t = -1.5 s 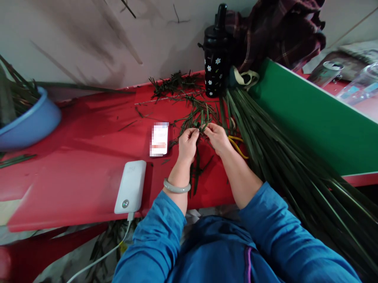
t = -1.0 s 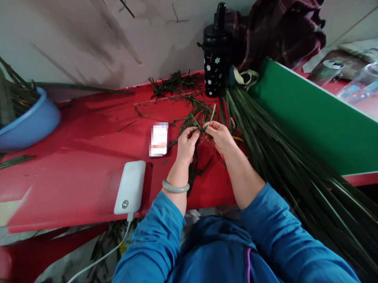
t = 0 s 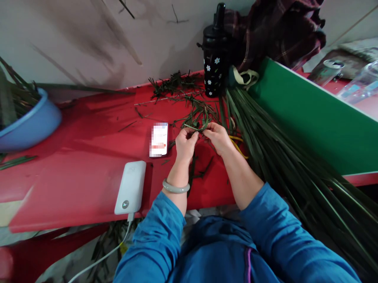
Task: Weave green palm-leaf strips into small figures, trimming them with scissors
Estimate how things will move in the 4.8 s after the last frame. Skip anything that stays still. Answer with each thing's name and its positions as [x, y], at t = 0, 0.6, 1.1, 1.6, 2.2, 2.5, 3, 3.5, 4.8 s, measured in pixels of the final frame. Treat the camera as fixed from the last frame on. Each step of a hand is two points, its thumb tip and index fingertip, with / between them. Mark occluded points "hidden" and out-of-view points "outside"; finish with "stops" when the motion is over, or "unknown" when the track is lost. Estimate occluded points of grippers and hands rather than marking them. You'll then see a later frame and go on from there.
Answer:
right hand: [203, 132]/[202, 130] [206, 133]/[204, 129] [210, 132]/[208, 128] [214, 122]/[215, 119] [200, 128]/[205, 136] [198, 130]/[195, 131] [195, 134]/[196, 137] [200, 130]/[202, 132] [202, 132]/[199, 131]

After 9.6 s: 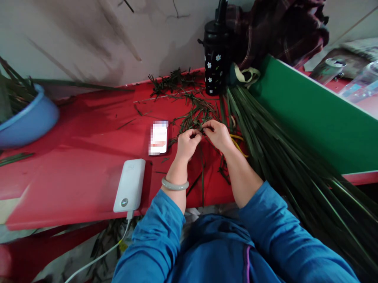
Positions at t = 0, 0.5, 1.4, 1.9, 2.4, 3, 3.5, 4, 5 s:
left hand: [200, 135]/[202, 136] [201, 134]/[202, 135] [202, 136]/[201, 137] [201, 136]/[200, 137] [200, 137]/[200, 135] [201, 136]/[202, 135] [201, 133]/[200, 135] [201, 132]/[200, 133] [193, 131]/[193, 130]

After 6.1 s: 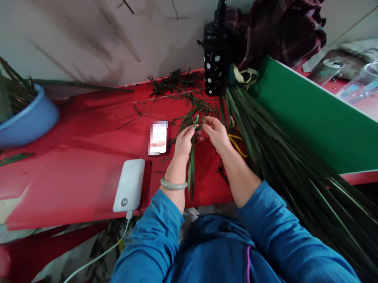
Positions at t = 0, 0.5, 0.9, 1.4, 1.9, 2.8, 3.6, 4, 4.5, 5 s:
left hand: [194, 128]/[198, 125] [192, 127]/[192, 128] [186, 125]/[191, 129] [196, 128]/[197, 128] [194, 128]/[197, 128] [192, 130]/[194, 129] [189, 127]/[190, 132] [188, 124]/[191, 128] [186, 125]/[186, 125] [198, 131]/[199, 126]
right hand: [203, 125]/[202, 119] [208, 122]/[204, 120] [212, 116]/[211, 113] [199, 128]/[197, 128] [200, 128]/[202, 130] [194, 133]/[199, 136] [201, 129]/[203, 129] [212, 115]/[210, 114] [196, 125]/[196, 136] [200, 131]/[197, 133]

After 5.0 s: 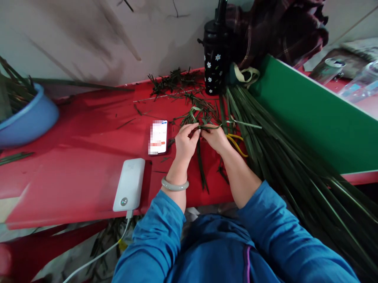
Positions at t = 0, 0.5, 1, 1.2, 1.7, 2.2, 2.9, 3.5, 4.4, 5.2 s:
woven green palm-leaf figure: [199, 128] [196, 128] [194, 129] [195, 129] [194, 129] [198, 130] [196, 129] [191, 130] [199, 128] [195, 127]
left hand: [198, 130]/[200, 126] [193, 131]/[196, 128] [192, 131]/[193, 128] [193, 132]/[194, 130] [190, 130]/[190, 127] [192, 133]/[194, 129] [193, 133]/[194, 129] [192, 134]/[192, 133] [199, 128]/[195, 128] [195, 131]/[194, 128]

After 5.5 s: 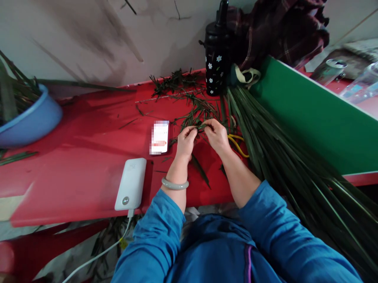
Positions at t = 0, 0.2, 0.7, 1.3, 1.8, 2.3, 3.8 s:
left hand: [196, 130]/[197, 128] [194, 130]/[197, 128] [189, 129]/[193, 127] [189, 126]/[187, 128] [199, 130]/[198, 129] [201, 132]/[203, 131] [200, 129]/[198, 129]
right hand: [206, 128]/[201, 125] [202, 131]/[196, 126] [200, 128]/[201, 126] [207, 119]/[205, 126] [202, 126]/[203, 127] [216, 115]/[216, 114] [207, 120]/[203, 120]

